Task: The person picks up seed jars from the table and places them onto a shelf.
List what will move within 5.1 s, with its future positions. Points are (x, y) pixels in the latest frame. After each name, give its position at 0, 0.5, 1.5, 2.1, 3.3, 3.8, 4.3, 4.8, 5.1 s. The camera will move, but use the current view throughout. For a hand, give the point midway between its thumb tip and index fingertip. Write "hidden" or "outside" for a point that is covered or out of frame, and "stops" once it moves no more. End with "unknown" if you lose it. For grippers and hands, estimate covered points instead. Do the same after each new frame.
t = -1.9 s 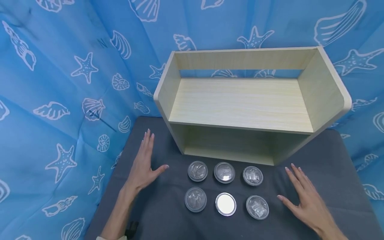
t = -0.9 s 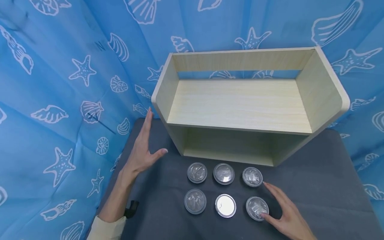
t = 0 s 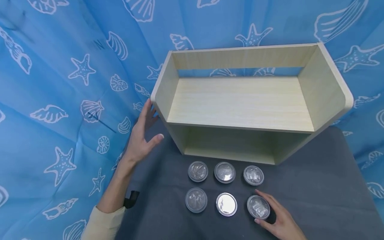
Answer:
clear plastic seed jar with red label: (258, 207) (258, 206) (258, 188) (257, 177) (236, 148) (229, 134) (218, 118) (209, 103) (203, 96)
left hand: (159, 117) (161, 107) (159, 91) (162, 84) stops
right hand: (259, 206) (258, 206) (258, 188) (257, 178) (237, 149) (229, 135) (217, 117) (207, 101) (202, 94)

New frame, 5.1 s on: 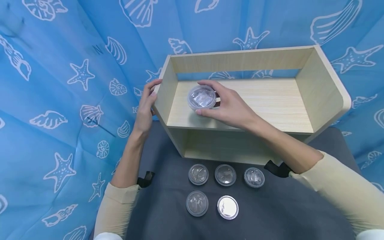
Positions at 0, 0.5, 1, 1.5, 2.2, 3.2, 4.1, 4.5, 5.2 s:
clear plastic seed jar with red label: (202, 99) (194, 93) (189, 91) (187, 92) (184, 95) stops
right hand: (201, 97) (192, 90) (188, 87) (186, 87) (184, 90) (187, 90) (203, 97) (212, 101) (226, 111)

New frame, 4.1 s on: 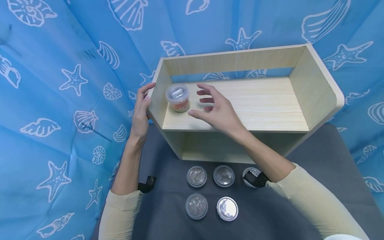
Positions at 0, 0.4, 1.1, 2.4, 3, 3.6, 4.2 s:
right hand: (197, 98) (206, 103) (220, 112) (253, 147) (259, 158) (264, 165) (264, 168)

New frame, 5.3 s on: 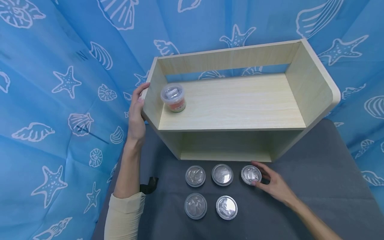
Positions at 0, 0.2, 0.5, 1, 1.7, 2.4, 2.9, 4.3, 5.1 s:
clear plastic seed jar with red label: (251, 175) (251, 175) (251, 174) (251, 175) (252, 173) (252, 172) (253, 171) (246, 164) (238, 151)
right hand: (255, 172) (254, 173) (254, 174) (254, 174) (255, 173) (256, 170) (256, 169) (251, 163) (244, 150)

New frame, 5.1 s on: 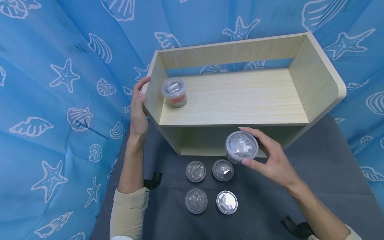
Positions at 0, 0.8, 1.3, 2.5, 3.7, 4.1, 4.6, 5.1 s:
clear plastic seed jar with red label: (242, 147) (237, 135) (237, 124) (230, 96) (225, 86) stops
right hand: (246, 146) (243, 133) (243, 122) (236, 90) (231, 79) (232, 81) (239, 83) (249, 91)

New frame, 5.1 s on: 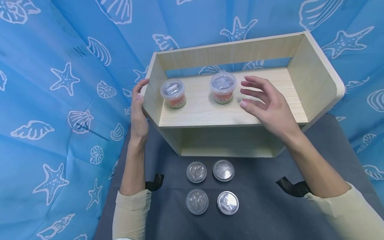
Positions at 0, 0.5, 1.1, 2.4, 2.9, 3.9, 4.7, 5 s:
right hand: (247, 91) (250, 105) (252, 126) (240, 161) (235, 173) (232, 190) (229, 200) (229, 202)

